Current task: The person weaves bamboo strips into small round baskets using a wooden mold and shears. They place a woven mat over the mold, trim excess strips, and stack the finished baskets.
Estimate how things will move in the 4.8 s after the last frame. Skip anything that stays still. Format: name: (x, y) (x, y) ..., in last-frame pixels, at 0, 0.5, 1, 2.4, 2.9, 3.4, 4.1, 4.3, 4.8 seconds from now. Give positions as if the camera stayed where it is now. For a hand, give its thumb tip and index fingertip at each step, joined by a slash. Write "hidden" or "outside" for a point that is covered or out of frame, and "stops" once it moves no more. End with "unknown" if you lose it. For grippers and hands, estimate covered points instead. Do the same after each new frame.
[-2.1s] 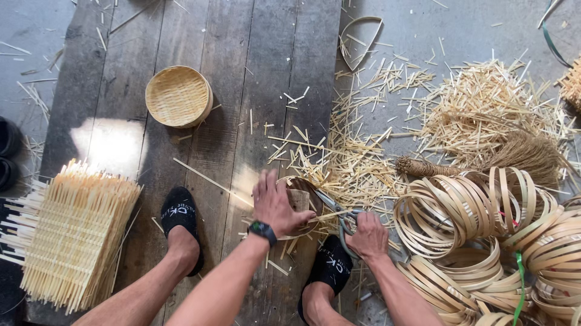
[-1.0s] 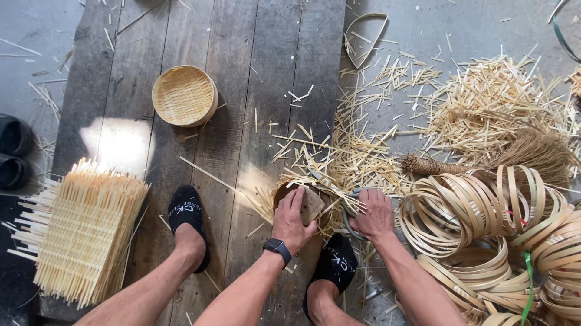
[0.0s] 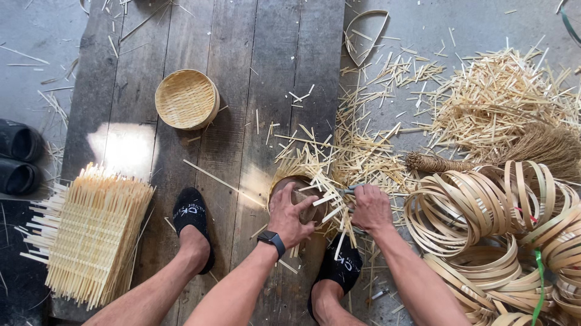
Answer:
metal shears: (347, 192) (349, 191) (347, 191) (388, 212) (372, 178) (366, 185) stops
round wooden mold with block handle: (298, 201) (302, 205) (300, 205) (299, 203) (299, 204) (305, 213) (303, 215) (302, 216) (297, 218)
small round woven basket: hidden hidden hidden (297, 205) (298, 204) (305, 212) (303, 216) (302, 217) (297, 219)
left hand: (312, 225)/(315, 198) (303, 235)/(318, 217) (313, 222)/(311, 189) (313, 214)/(292, 182) (295, 180)/(285, 171) (315, 186)/(312, 181) (279, 206)/(273, 205) (279, 207)/(274, 206) (282, 232)/(288, 233)
right hand: (355, 200)/(363, 200) (369, 199)/(365, 200) (370, 204)/(367, 201) (387, 226)/(400, 216) (360, 196)/(375, 205) (329, 204)/(330, 203) (327, 215)/(325, 213) (327, 216)/(326, 215) (317, 233)/(314, 237)

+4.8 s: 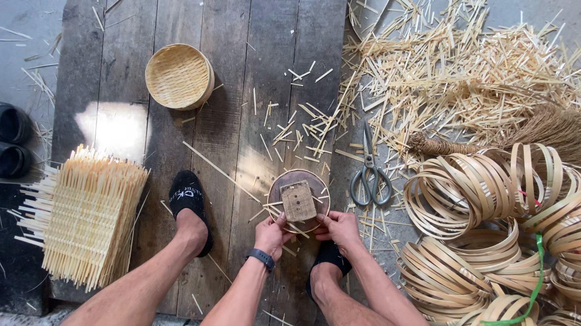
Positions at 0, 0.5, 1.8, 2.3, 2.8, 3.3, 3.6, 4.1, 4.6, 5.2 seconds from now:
round wooden mold with block handle: (299, 199) (299, 198) (325, 227) (330, 226) (332, 227) (335, 228) (335, 226) (306, 208) (300, 190) (306, 186)
small round woven basket: (299, 201) (293, 199) (282, 179) (181, 76) (141, 60) (175, 74) (176, 76) stops
woven bamboo mat: hidden hidden hidden hidden hidden hidden hidden (80, 222) (80, 222) (65, 231)
left hand: (283, 213)/(289, 214) (280, 202)/(277, 200) (307, 204)/(304, 186) (191, 112)/(197, 104) (164, 96)/(168, 88) (187, 109)/(192, 102) (187, 109)/(192, 103) (278, 172)/(279, 172) (199, 175)/(194, 158) (62, 188)/(71, 194)
right hand: (318, 215)/(316, 219) (330, 206)/(337, 194) (343, 236)/(329, 224) (347, 232)/(333, 216) (349, 217)/(336, 203) (348, 211)/(334, 199) (349, 210)/(334, 199) (328, 206)/(310, 195) (322, 211)/(318, 211) (345, 211)/(342, 208)

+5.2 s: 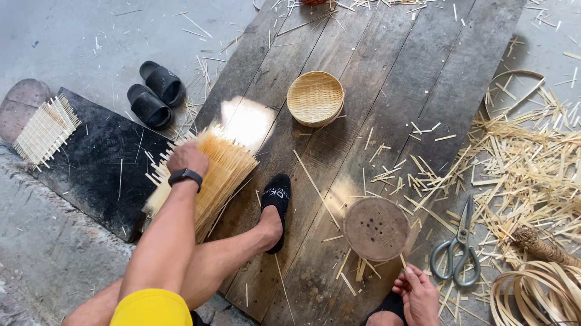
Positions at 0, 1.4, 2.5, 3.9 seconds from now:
woven bamboo mat: (182, 183) (374, 226) (377, 223) (394, 233)
left hand: (195, 150)/(197, 157) (337, 214)/(322, 186) (349, 249)/(377, 223) (456, 228)/(465, 248)
right hand: (412, 270)/(407, 265) (403, 245)/(408, 237) (403, 242)/(407, 233) outside

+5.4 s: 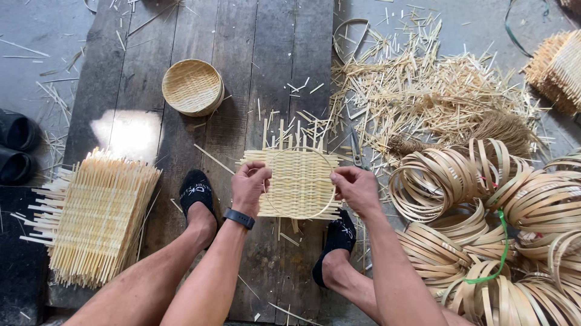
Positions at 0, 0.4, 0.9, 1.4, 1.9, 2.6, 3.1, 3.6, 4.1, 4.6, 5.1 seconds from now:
woven bamboo mat: (292, 182) (292, 182) (292, 182) (292, 182) (292, 182) (301, 158) (295, 158) (295, 160) (294, 167) (291, 173) (296, 182)
thin bamboo hoop: (300, 183) (293, 185) (294, 183) (295, 184) (295, 185) (303, 170) (298, 174) (295, 175) (293, 181) stops
left hand: (269, 169)/(264, 165) (265, 180)/(262, 172) (267, 179)/(265, 172) (267, 180)/(264, 172) (265, 174)/(262, 172) (294, 149)/(292, 148) (295, 145)/(292, 145) (293, 145)/(290, 148) (290, 146)/(282, 140) (267, 162)/(266, 164) (286, 158)/(272, 148)
right hand: (333, 175)/(332, 174) (322, 177)/(324, 173) (323, 174)/(325, 171) (322, 173)/(325, 170) (323, 174)/(325, 172) (284, 201)/(284, 176) (298, 145)/(297, 141) (306, 137)/(306, 138) (293, 135)/(290, 138) (266, 155)/(275, 156) (429, 145)/(430, 144)

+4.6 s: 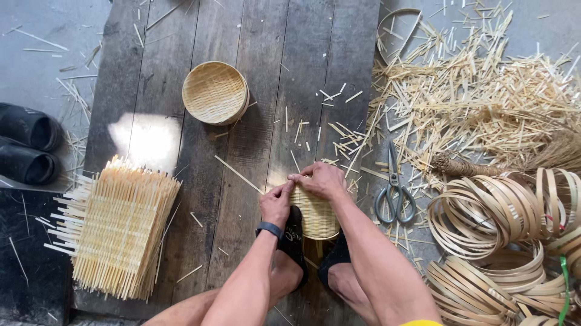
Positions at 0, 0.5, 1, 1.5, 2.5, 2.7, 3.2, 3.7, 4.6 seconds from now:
metal shears: (394, 185) (394, 185) (394, 185) (386, 196) (399, 230) (359, 230) (363, 232) (399, 232) (375, 249)
round wooden mold with block handle: hidden hidden (335, 218) (323, 218) (322, 212) (321, 217) (321, 216) (317, 220) (312, 219)
woven bamboo mat: (315, 210) (319, 207) (334, 227) (322, 213) (321, 218) (319, 220) (320, 220) (314, 221) (311, 222)
left hand: (290, 183)/(289, 183) (311, 181)/(297, 168) (315, 242)/(328, 236) (341, 241)/(322, 202) (299, 230)/(323, 223) (296, 234)/(321, 228) (310, 234)/(314, 228) (306, 233)/(328, 229) (307, 232)/(318, 231)
right hand: (289, 180)/(299, 178) (489, 194)/(489, 189) (448, 276)/(437, 270) (378, 221)/(396, 210) (373, 253)/(377, 243) (344, 240)/(357, 250) (356, 246)/(367, 249) (382, 250)/(385, 245) (359, 249)/(368, 250)

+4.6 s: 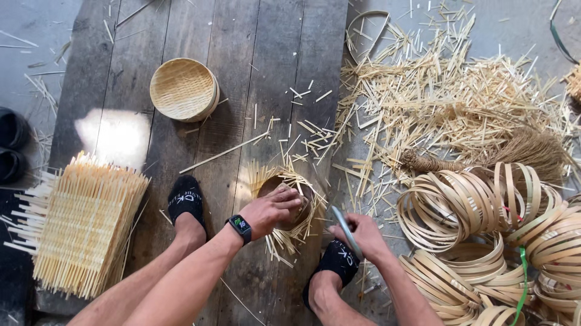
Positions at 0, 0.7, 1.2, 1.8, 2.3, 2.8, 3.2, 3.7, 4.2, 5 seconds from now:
metal shears: (345, 230) (345, 208) (348, 203) (343, 197) (344, 196) (348, 197) (347, 195) (348, 195) (344, 194) (344, 199)
round wooden mold with block handle: (285, 201) (300, 202) (300, 200) (294, 195) (296, 193) (300, 195) stops
woven bamboo mat: (284, 205) (295, 197) (296, 194) (291, 190) (293, 189) (297, 191) (297, 193) stops
left hand: (279, 215)/(291, 213) (313, 218)/(289, 182) (306, 224)/(296, 181) (313, 219)/(305, 178) (305, 215)/(293, 175) (296, 221)/(307, 181) (294, 225)/(314, 194) (301, 228)/(319, 197) (294, 227)/(315, 209) (308, 214)/(291, 178)
right hand: (331, 231)/(342, 233) (360, 219)/(367, 220) (364, 210)/(367, 212) (356, 203)/(363, 202) (356, 200)/(363, 200) (358, 199)/(367, 199) (364, 201)/(369, 201) (366, 201)/(367, 200) (360, 199)/(362, 200) (354, 205)/(361, 204)

